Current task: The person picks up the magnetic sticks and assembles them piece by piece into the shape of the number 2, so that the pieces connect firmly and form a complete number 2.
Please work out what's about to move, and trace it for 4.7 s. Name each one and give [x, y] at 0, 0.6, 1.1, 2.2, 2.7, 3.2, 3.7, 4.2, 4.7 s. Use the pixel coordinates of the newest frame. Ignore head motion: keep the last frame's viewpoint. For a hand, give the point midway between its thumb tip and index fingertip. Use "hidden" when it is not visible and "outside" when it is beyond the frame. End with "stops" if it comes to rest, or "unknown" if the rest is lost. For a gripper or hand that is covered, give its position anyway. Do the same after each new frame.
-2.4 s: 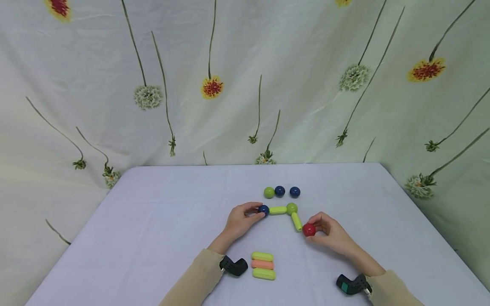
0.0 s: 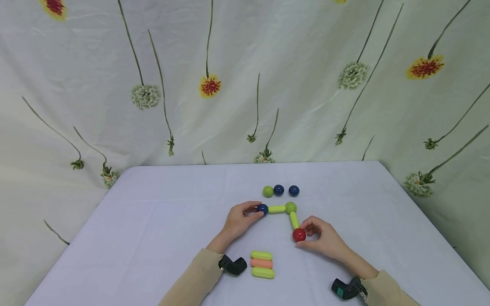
yellow-green magnetic stick: [261, 255] [261, 255] [261, 255] [264, 256] [265, 254] [265, 252] [264, 252] [266, 244] [269, 234]
left hand: [253, 208] [250, 207] [249, 217] [256, 250] [257, 249] [258, 249] [258, 251] [260, 243] [263, 234]

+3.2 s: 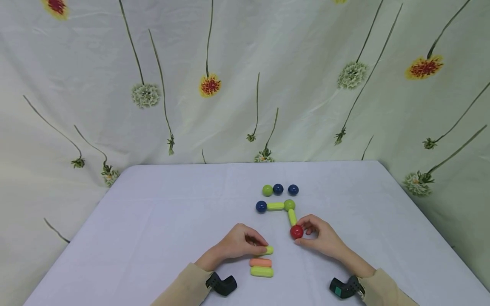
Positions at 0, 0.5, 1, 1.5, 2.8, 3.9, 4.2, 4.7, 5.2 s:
yellow-green magnetic stick: [264, 251] [263, 251] [265, 242] [269, 233] [281, 235] stops
left hand: [257, 247] [257, 250] [259, 242] [262, 232] [275, 234] stops

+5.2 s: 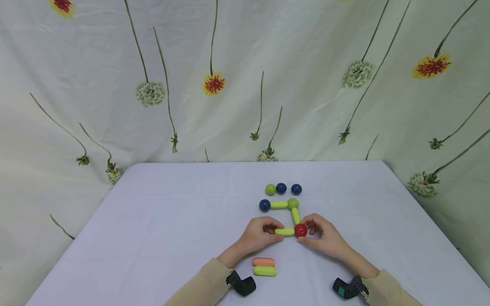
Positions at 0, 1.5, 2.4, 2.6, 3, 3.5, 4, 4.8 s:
green magnetic ball: [270, 190] [270, 190] [271, 189] [270, 189] [269, 189] [267, 187] [268, 187] [276, 212]
left hand: [274, 232] [262, 188] [265, 184] [265, 186] [263, 187] [260, 184] [260, 185] [268, 209]

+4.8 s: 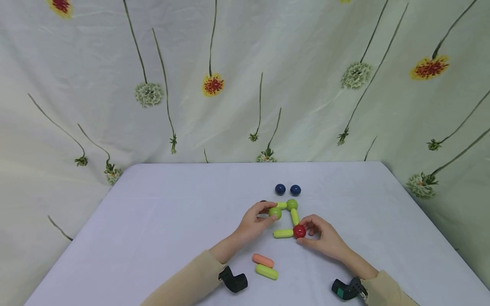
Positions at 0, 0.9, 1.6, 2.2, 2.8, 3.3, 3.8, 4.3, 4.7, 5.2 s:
green magnetic ball: [275, 213] [269, 229] [268, 235] stops
left hand: [267, 210] [261, 227] [260, 235] [260, 234] [259, 232] stops
right hand: [288, 232] [288, 232] [288, 232] [288, 232] [288, 232] [288, 231] [288, 231] [287, 228] [287, 223] [274, 234]

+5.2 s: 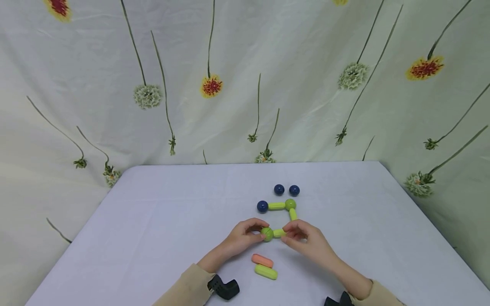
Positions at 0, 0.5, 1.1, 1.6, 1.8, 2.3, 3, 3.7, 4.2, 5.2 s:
orange magnetic stick: [262, 260] [262, 260] [262, 260] [262, 261] [263, 260] [265, 259] [269, 254] [274, 250] stops
right hand: [273, 234] [261, 246] [257, 254] [255, 258] [256, 260] [257, 259] [262, 254] [267, 250] [268, 248] [269, 247]

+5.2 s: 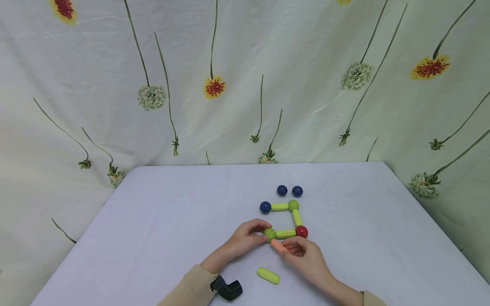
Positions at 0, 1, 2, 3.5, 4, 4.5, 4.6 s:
right hand: [272, 248] [269, 249] [265, 254] [281, 226] [291, 212] [297, 198] [297, 196]

